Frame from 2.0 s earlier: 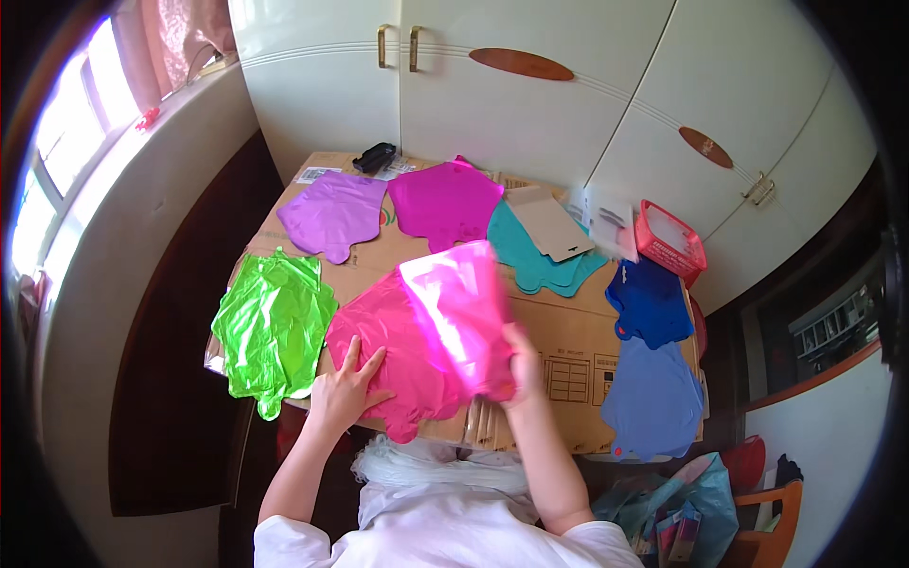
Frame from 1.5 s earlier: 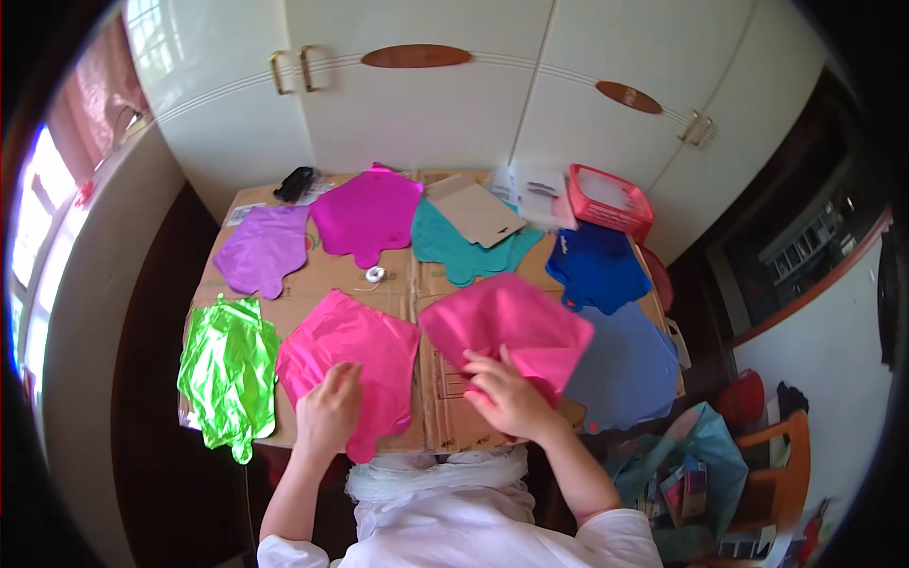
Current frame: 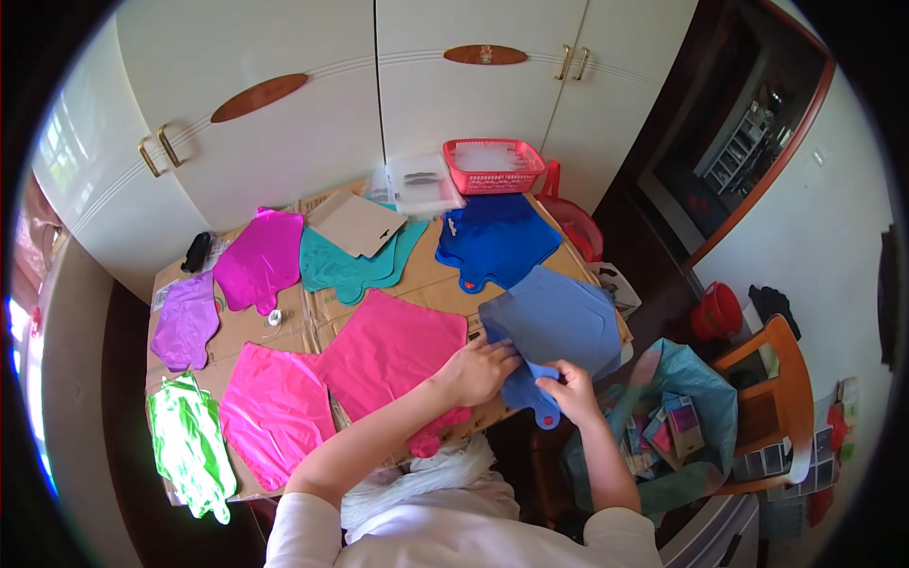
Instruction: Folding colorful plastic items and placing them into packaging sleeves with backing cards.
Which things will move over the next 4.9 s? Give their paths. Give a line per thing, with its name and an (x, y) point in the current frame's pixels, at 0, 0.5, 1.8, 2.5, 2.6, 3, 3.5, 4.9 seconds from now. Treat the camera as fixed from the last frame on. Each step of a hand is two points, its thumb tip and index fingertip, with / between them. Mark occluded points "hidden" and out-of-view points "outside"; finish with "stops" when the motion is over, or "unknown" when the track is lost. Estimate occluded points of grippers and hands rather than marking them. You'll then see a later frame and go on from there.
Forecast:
light blue foil balloon: (554, 327) (690, 326) (517, 236) (513, 234) (508, 234) (517, 228) hidden (355, 239)
dark blue foil balloon: (497, 241) (497, 241) (497, 241) (453, 246) (449, 246) (475, 254) (522, 211) (275, 243)
left hand: (499, 376)/(517, 357) (512, 361)/(534, 348) (462, 241)/(460, 237) (432, 248)/(433, 246) (432, 241)/(432, 235) (462, 261)/(463, 253) (476, 265)/(477, 244) (276, 315)/(261, 292)
right hand: (536, 379)/(539, 375) (733, 319)/(729, 313) (473, 264)/(479, 263) (473, 262)/(476, 262) (474, 261)/(478, 260) (484, 250)/(490, 252) (568, 209)/(572, 209) (324, 286)/(330, 282)

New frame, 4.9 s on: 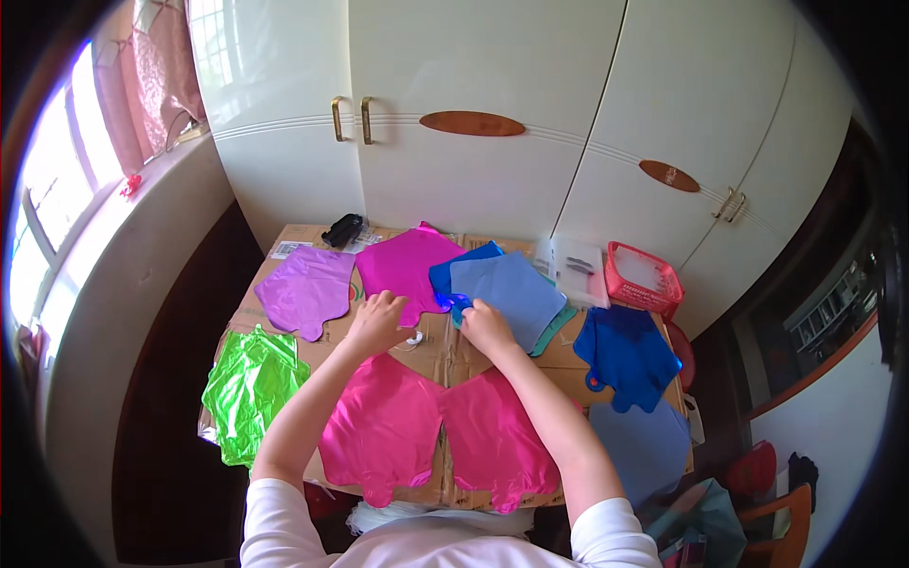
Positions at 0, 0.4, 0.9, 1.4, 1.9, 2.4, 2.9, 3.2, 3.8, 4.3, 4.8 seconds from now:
light blue foil balloon: (508, 295) (512, 293) (523, 257) (536, 208) (435, 276) (452, 268) (515, 204) (441, 192) (337, 282) (338, 281) hidden
dark blue foil balloon: (457, 273) (461, 269) (534, 221) (507, 156) (372, 257) (394, 244) (549, 166) (385, 145) (276, 280) (281, 272) (326, 214)
teal foil balloon: (547, 329) (547, 329) (518, 281) (450, 263) (398, 250) (360, 241) (438, 242) hidden hidden hidden (346, 285)
magenta foil balloon: (402, 267) (402, 267) (402, 267) (402, 267) (402, 267) (386, 279) (505, 203) (480, 154) (274, 303) (279, 296) (350, 188)
lilac foil balloon: (305, 290) (305, 290) (305, 290) (305, 290) (305, 290) (305, 290) (305, 290) (305, 290) (298, 303) (293, 313) (361, 238)
left hand: (411, 330)/(405, 302) (442, 332)/(451, 319) (485, 337)/(488, 314) (414, 323)/(410, 319) (356, 319)/(357, 303) (390, 310)/(390, 294) (401, 315)/(403, 294) (330, 294)/(329, 286) (276, 334)/(277, 316) (283, 333)/(284, 317) (283, 330)/(285, 322)
right hand: (464, 324)/(469, 322) (470, 317)/(476, 316) (561, 251)/(560, 258) (476, 220)/(463, 216) (381, 301)/(389, 299) (408, 274)/(411, 280) (522, 179)/(525, 184) (372, 221)/(360, 214) (294, 320)/(298, 315) (296, 315)/(305, 311) (383, 213)/(385, 215)

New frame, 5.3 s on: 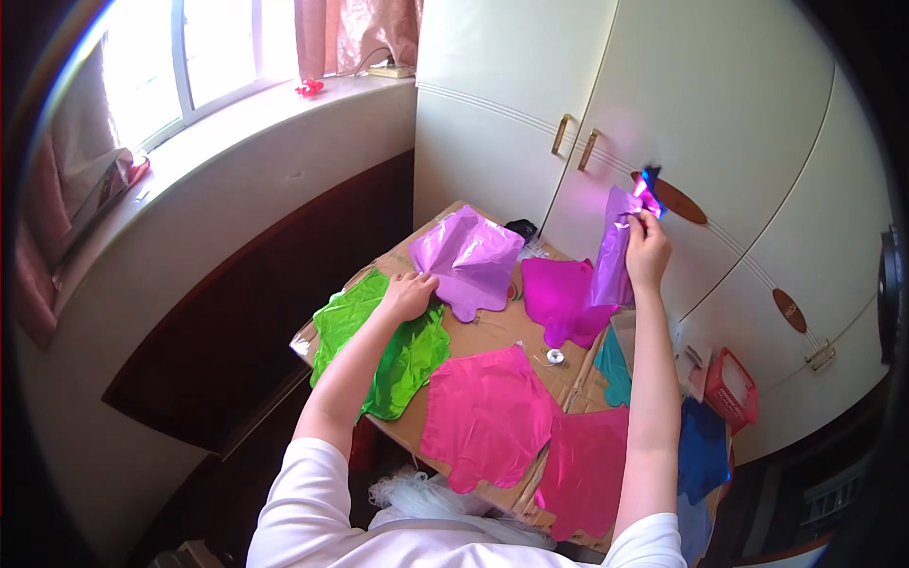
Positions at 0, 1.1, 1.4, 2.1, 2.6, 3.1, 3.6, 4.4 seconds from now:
light blue foil balloon: hidden (398, 342) (404, 339) (479, 345) (662, 415) (602, 482) (592, 480) (595, 474)
dark blue foil balloon: (649, 187) (329, 327) (335, 322) hidden hidden (552, 443) (550, 449) (548, 457)
magenta foil balloon: (646, 199) (300, 342) (310, 340) (501, 207) (670, 385) (635, 456) hidden hidden
lilac foil balloon: (615, 248) hidden hidden (459, 328) hidden hidden hidden hidden
green foil balloon: (384, 348) (384, 348) (346, 388) (467, 268) (642, 415) hidden hidden hidden
left hand: (424, 295)/(434, 282) (339, 393)/(343, 387) (338, 389)/(340, 376) (374, 376)/(371, 342) (414, 402)/(421, 371) (525, 449)/(525, 443) (536, 437)/(533, 435) (363, 544)/(358, 538)
right hand: (631, 216)/(634, 212) (355, 383)/(357, 382) (355, 378)/(359, 369) (524, 248)/(523, 247) (619, 481)/(624, 479) (524, 534)/(532, 523) (596, 506)/(627, 489) (607, 514)/(626, 499)

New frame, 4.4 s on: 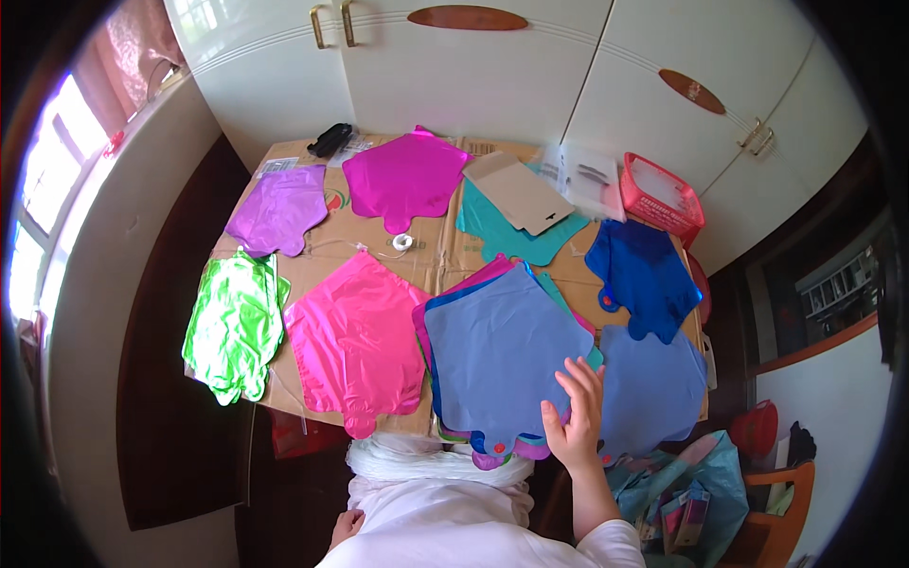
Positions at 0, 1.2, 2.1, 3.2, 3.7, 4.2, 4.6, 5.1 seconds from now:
light blue foil balloon: (504, 358) (501, 355) (489, 351) (492, 376) (488, 377) (516, 378) (475, 381) (480, 383)
dark blue foil balloon: (435, 362) (430, 355) (421, 358) (423, 379) (413, 375) (480, 392) (399, 369) hidden
left hand: (363, 517)/(359, 513) (370, 517)/(362, 515) (370, 514)/(361, 509) (462, 469)/(475, 453) (489, 452)/(501, 454) (477, 464)/(482, 464) (467, 444)/(491, 451) (475, 449)/(497, 459)
right hand: (545, 401)/(560, 374) (559, 342)/(578, 313) (511, 283)/(520, 268) (523, 304)/(537, 277) (532, 324)/(538, 298) (502, 291)/(511, 269) (471, 277)/(480, 284) (486, 279)/(494, 288)

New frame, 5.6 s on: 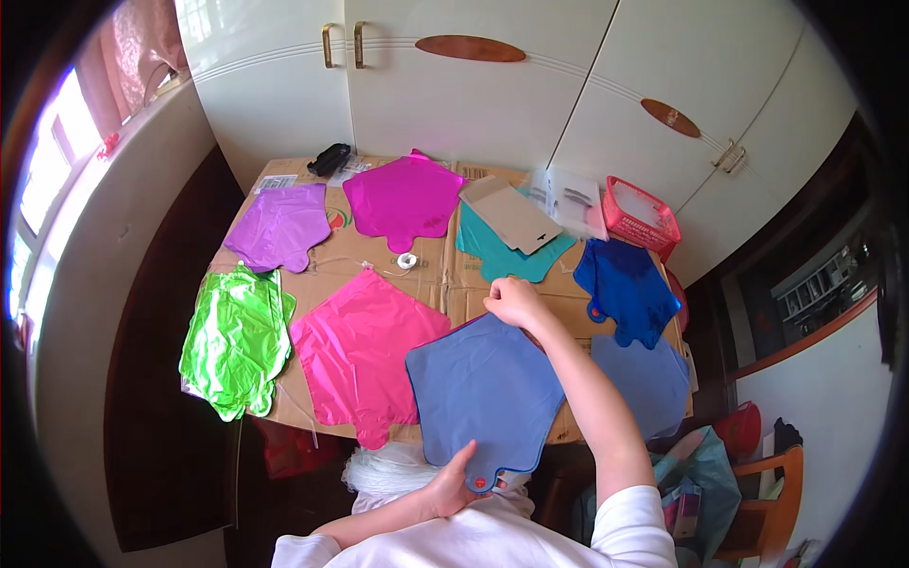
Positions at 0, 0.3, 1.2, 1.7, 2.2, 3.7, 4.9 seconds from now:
light blue foil balloon: (484, 398) (486, 396) (488, 389) (492, 388) (509, 372) (508, 358) (529, 361)
left hand: (474, 441)/(499, 453) (467, 438)/(496, 449) (473, 433)/(501, 448) (502, 452)/(510, 460) (508, 437)/(511, 444) (459, 370)/(441, 371) (492, 389)/(493, 377)
right hand: (484, 299)/(494, 303) (493, 300)/(501, 304) (490, 296)/(501, 305) (495, 300)/(506, 306) (513, 286)/(523, 290) (493, 375)/(490, 336) (514, 328)/(522, 333)

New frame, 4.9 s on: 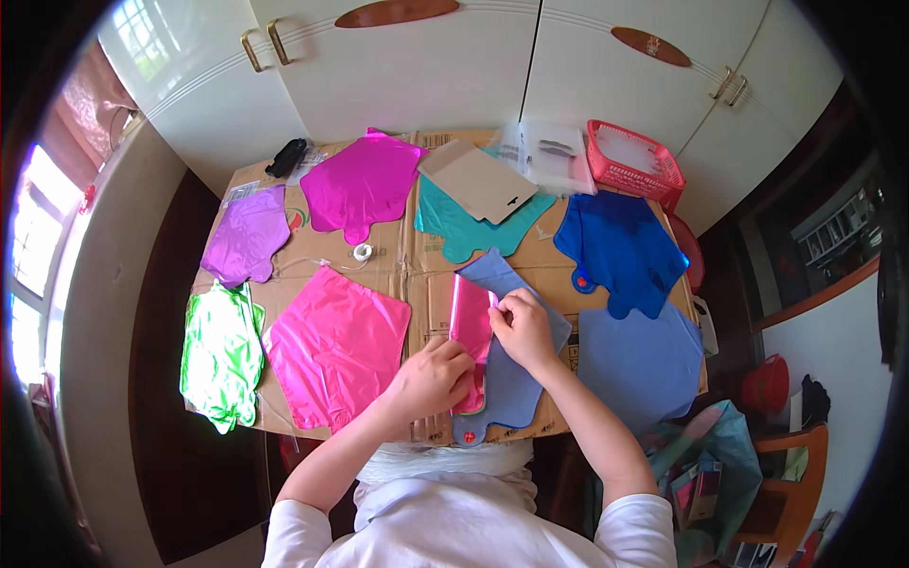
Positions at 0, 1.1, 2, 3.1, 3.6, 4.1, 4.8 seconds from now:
pink foil balloon: (470, 338) (479, 335) (471, 345) (466, 350) (464, 356) (474, 345) (473, 350)
light blue foil balloon: (508, 345) (521, 336) (515, 339) (508, 344) (490, 344) (467, 322) (465, 326)
left hand: (468, 380)/(469, 367) (458, 363)/(473, 319) (465, 414)/(477, 329) (483, 422)/(487, 338) unknown
right hand: (491, 309)/(501, 314) (472, 384)/(477, 366) (474, 406)/(478, 373) (526, 314)/(526, 307) (508, 372)/(524, 344) (485, 388)/(498, 348) (489, 392)/(488, 361)

